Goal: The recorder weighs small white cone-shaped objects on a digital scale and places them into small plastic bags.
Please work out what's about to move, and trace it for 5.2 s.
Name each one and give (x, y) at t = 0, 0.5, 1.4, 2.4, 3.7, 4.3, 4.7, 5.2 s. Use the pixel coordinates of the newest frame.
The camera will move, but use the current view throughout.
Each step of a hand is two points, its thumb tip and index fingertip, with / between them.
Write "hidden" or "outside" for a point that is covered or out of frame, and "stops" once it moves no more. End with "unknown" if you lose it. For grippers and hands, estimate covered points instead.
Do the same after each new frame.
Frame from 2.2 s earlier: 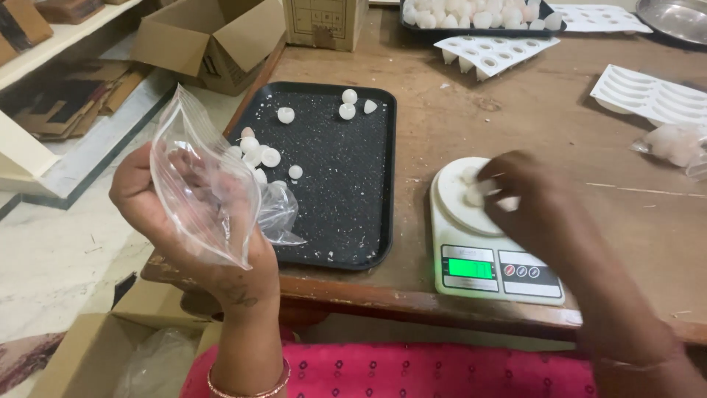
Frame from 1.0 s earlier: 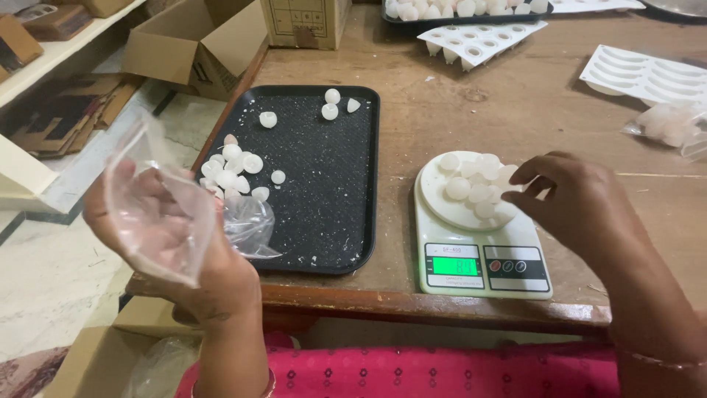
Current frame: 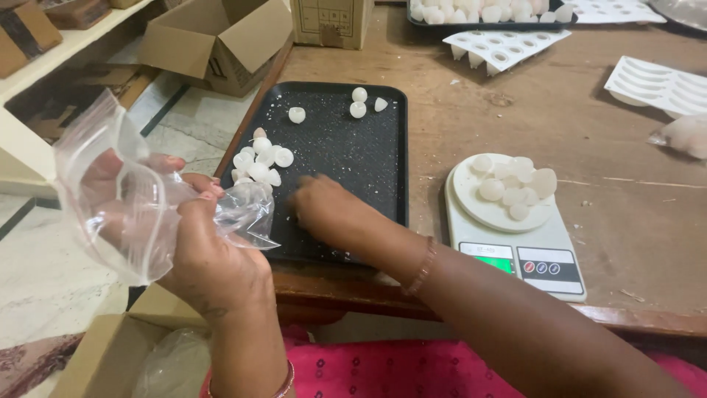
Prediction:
clear zip bag: (146, 201) (192, 187) (218, 188) (224, 191) (73, 225) (92, 216) (112, 207) (193, 199)
left hand: (200, 204)/(106, 165) (229, 180)/(156, 146) (254, 182)/(196, 151) (250, 176)/(196, 153) (151, 217)/(32, 186) (171, 212)/(52, 177) (189, 201)/(140, 180) (224, 182)/(166, 164)
right hand: (301, 216)/(292, 206) (513, 169)/(510, 149) (457, 187)/(452, 176) (501, 159)/(471, 149) (271, 205)/(259, 194) (272, 201)/(264, 197) (426, 196)/(410, 179) (627, 149)/(610, 142)

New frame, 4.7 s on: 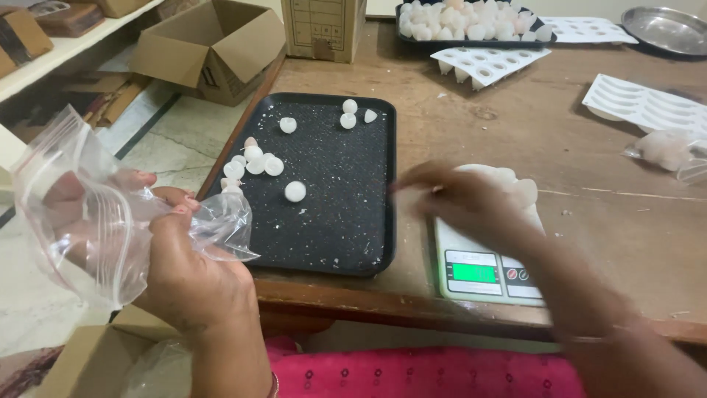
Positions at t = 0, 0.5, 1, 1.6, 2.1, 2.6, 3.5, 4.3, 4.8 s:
clear zip bag: (110, 216) (191, 209) (201, 208) (210, 206) (205, 206) (208, 205) (201, 204) stops
pinkish white cone: hidden (596, 189) (615, 172) (507, 192) (475, 224) stops
small white cone: hidden hidden hidden hidden (509, 200) (631, 193) hidden hidden hidden
left hand: (187, 211)/(140, 189) (222, 193)/(166, 174) (233, 195)/(178, 175) (240, 191)/(187, 170) (229, 191)/(178, 170) (239, 195)/(185, 169) (237, 194)/(177, 168) (234, 194)/(187, 173) (233, 194)/(169, 170)
right hand: (419, 207)/(404, 191) (611, 164)/(595, 157) (644, 151)/(608, 163) (516, 201)/(519, 183) (507, 209)/(508, 198) (649, 178)/(643, 169) (461, 226)/(462, 211) (619, 159)/(615, 156) (615, 164)/(618, 156)

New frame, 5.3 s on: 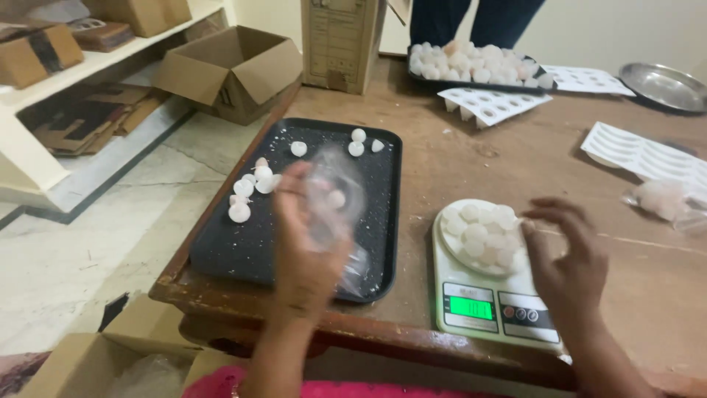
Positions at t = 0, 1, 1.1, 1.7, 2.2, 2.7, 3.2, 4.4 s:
clear zip bag: (335, 210) (421, 278) (426, 279) (425, 270) (441, 276) (437, 267) (443, 265) (433, 261)
large white cone: (516, 229) (516, 229) (516, 229) (516, 229) (515, 228) (526, 221) (545, 219) hidden
left hand: (352, 226)/(304, 164) (450, 335)/(427, 215) (456, 337)/(436, 214) (459, 311)/(421, 204) (474, 327)/(437, 206) (472, 308)/(425, 200) (474, 311)/(431, 200) (461, 289)/(417, 201)
right hand: (521, 229)/(528, 218) (453, 320)/(461, 312) (450, 330)/(465, 320) (535, 226)/(541, 206) (517, 234)/(524, 212) (529, 227)/(535, 203) (545, 239)/(578, 198) (504, 251)/(505, 228)

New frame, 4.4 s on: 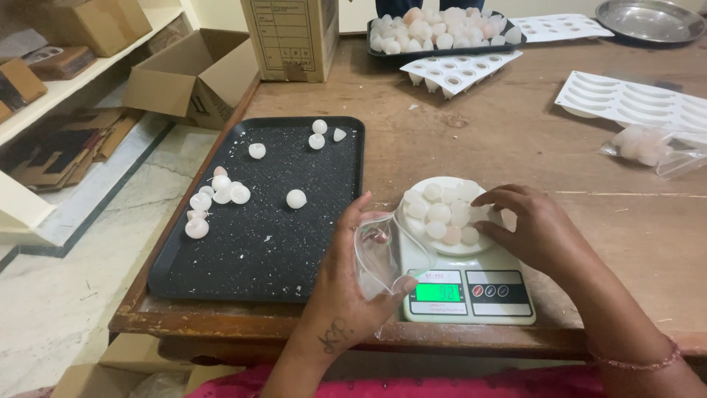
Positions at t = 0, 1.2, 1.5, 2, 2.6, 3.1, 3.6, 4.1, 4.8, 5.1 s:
clear zip bag: (389, 256) (383, 249) (390, 254) (391, 254) (392, 254) (391, 255) (373, 253) (364, 251) stops
left hand: (420, 282)/(366, 195) (414, 266)/(362, 193) (420, 272)/(369, 197) (421, 279)/(369, 199) (418, 280)/(368, 199) (419, 280)/(370, 199) (403, 266)/(351, 195) (389, 270)/(338, 192) (393, 266)/(340, 189) (394, 264)/(341, 191)
right hand: (477, 229)/(476, 204) (512, 192)/(512, 166) (476, 199)/(451, 174) (471, 211)/(460, 192) (473, 205)/(470, 191) (473, 199)/(474, 184) (422, 218)/(412, 197) (381, 222)/(371, 211) (411, 187)/(399, 172) (429, 204)/(415, 179)

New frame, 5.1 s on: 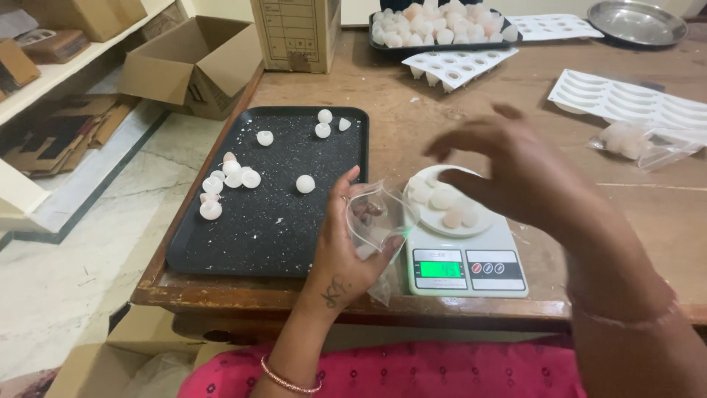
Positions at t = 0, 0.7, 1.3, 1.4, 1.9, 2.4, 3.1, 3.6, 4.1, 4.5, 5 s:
clear zip bag: (380, 224) (380, 229) (386, 230) (386, 231) (386, 231) (385, 232) (386, 234) (399, 233) (398, 232) (397, 233) (392, 237)
left hand: (405, 239)/(356, 169) (407, 237)/(357, 167) (409, 245)/(365, 173) (410, 246)/(365, 174) (411, 244)/(367, 173) (411, 244)/(368, 175) (419, 247)/(373, 174) (419, 250)/(376, 176) (415, 249)/(373, 175) (418, 252)/(374, 177) (422, 248)/(374, 175)
right hand: (440, 183)/(427, 159) (448, 209)/(473, 187) (458, 212)/(470, 193) (458, 210)/(471, 191) (457, 214)/(466, 193) (453, 210)/(470, 194) (416, 199)/(427, 173) (455, 165)/(452, 156) (421, 204)/(416, 189) (428, 187)/(435, 171) (405, 211)/(405, 196)

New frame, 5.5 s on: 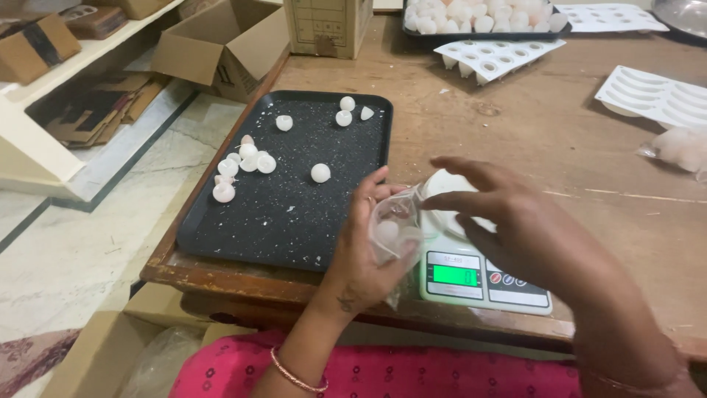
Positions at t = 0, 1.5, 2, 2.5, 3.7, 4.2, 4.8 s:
clear zip bag: (395, 232) (683, 199) stops
clear zip bag: hidden hidden hidden hidden (114, 295) (389, 237) (387, 247)
left hand: (421, 245)/(389, 168) outside/(94, 345) unknown

